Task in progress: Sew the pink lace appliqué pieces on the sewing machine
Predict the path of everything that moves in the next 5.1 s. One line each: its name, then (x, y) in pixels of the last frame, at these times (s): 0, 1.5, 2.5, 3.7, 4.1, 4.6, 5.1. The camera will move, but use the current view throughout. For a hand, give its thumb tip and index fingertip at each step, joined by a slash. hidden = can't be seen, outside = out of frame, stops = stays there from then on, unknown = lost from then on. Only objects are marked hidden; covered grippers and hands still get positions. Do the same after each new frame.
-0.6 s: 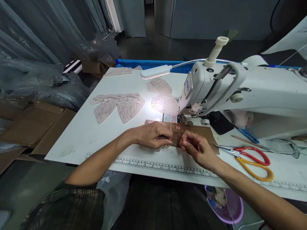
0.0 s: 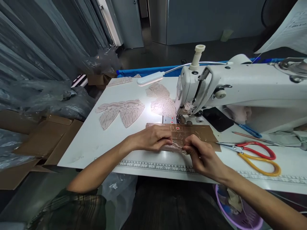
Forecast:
pink lace appliqué piece: (172, 146) (171, 141) (164, 147) (175, 160) (167, 149) (160, 149) (164, 140)
left hand: (174, 143)/(171, 147) (170, 141)/(168, 139) (161, 133)/(157, 136) (189, 150)/(186, 155) (173, 142)/(167, 147) (164, 138)/(161, 138) (161, 131)/(158, 132)
right hand: (184, 148)/(186, 153) (180, 131)/(183, 135) (183, 143)/(184, 146) (197, 140)/(199, 145) (186, 144)/(185, 145) (169, 151)/(167, 159) (182, 137)/(179, 139)

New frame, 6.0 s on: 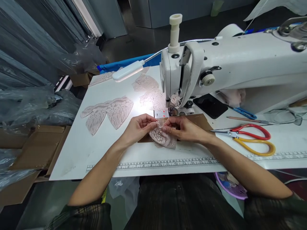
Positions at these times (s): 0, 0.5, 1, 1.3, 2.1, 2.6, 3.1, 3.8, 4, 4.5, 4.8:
pink lace appliqué piece: (163, 136) (160, 133) (158, 129) (159, 132) (160, 134) (161, 135) (162, 144) (165, 158) (163, 151) (158, 157) (150, 137)
left hand: (161, 125)/(157, 124) (156, 118)/(153, 120) (151, 114)/(146, 113) (160, 127)/(152, 114) (164, 130)/(155, 116) (164, 132)/(158, 118) (167, 136)/(168, 136) (167, 143)/(161, 146) (162, 140)/(159, 142) (164, 143)/(161, 147) (151, 134)/(144, 133)
right hand: (161, 132)/(164, 134) (162, 137)/(167, 140) (165, 129)/(168, 128) (165, 133)/(167, 131) (166, 130)/(167, 125) (167, 124)/(169, 127) (164, 130)/(168, 132) (184, 147)/(184, 150) (179, 142)/(177, 137) (169, 163)/(158, 169) (187, 136)/(181, 131)

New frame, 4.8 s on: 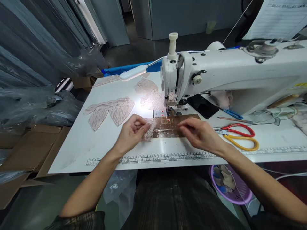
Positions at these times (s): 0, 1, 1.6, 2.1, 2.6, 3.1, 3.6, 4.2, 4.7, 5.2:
pink lace appliqué piece: (150, 130) (160, 135) (161, 136) (161, 136) (162, 137) (163, 138) (163, 140) (160, 131) (160, 139) (157, 135)
left hand: (151, 126)/(145, 126) (158, 122)/(155, 118) (162, 124)/(158, 119) (160, 121)/(156, 121) (163, 123)/(159, 117) (165, 131)/(161, 117) (166, 133)/(166, 122) (158, 124)/(156, 117) (161, 132)/(158, 124) (152, 127)/(147, 129)
right hand: (182, 131)/(177, 126) (162, 128)/(167, 131) (161, 127)/(164, 129) (160, 128)/(164, 130) (163, 121)/(168, 130) (166, 130)/(166, 130) (163, 122)/(168, 124) (178, 156)/(183, 156) (166, 132)/(170, 136) (165, 156)/(171, 156)

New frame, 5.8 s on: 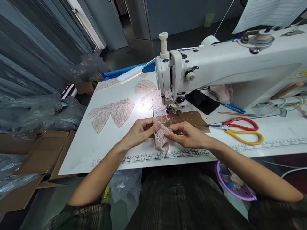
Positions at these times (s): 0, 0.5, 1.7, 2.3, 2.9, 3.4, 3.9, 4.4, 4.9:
pink lace appliqué piece: (161, 137) (158, 132) (156, 137) (154, 136) (154, 139) (155, 139) (158, 141) stops
left hand: (166, 127)/(161, 132) (162, 115)/(157, 121) (164, 121)/(165, 125) (163, 122)/(163, 127) (166, 128)/(169, 124) (168, 132)/(168, 119) (169, 133)/(166, 124) (167, 134)/(163, 126) (166, 134)/(164, 125)
right hand: (164, 136)/(168, 144) (160, 126)/(164, 129) (165, 121)/(167, 121) (166, 116)/(168, 118) (192, 119)/(193, 118) (165, 122)/(168, 124) (175, 123)/(172, 120) (171, 129)/(171, 131) (168, 129)/(168, 131)

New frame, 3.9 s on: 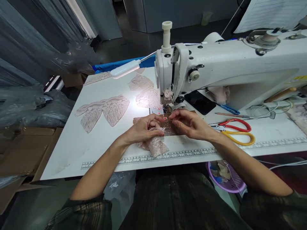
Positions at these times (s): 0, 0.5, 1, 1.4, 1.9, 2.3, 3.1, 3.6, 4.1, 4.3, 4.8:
pink lace appliqué piece: (154, 142) (154, 142) (154, 142) (154, 142) (119, 107) (149, 101) (156, 124) (153, 120) (152, 117) stops
left hand: (166, 134)/(164, 124) (165, 135)/(160, 126) (164, 135)/(161, 125) (162, 133)/(160, 135) (121, 98)/(120, 98) (150, 112)/(148, 113) (156, 122)/(157, 114) (161, 131)/(162, 127) (159, 126)/(160, 128) (157, 122)/(156, 123) (157, 121)/(155, 124)
right hand: (173, 124)/(170, 120) (168, 130)/(168, 132) (166, 130)/(165, 132) (157, 127)/(162, 128) (183, 209)/(182, 205) (168, 138)/(165, 127) (170, 128)/(161, 126) (173, 123)/(165, 124) (173, 122)/(167, 123) (164, 128)/(163, 124) (159, 124)/(159, 124)

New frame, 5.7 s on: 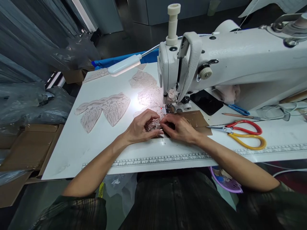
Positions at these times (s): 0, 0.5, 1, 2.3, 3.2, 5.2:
pink lace appliqué piece: (153, 121) (155, 119) (154, 119) (154, 124) (156, 123) (155, 131)
left hand: (163, 131)/(160, 121) (161, 127)/(161, 123) (157, 122)/(152, 131) (162, 129)/(160, 133) (163, 129)/(163, 131) (157, 103)/(160, 102)
right hand: (162, 126)/(162, 127) (163, 121)/(166, 126) (163, 125)/(160, 123) (166, 133)/(162, 121) (182, 126)/(185, 128) (208, 145)/(203, 152)

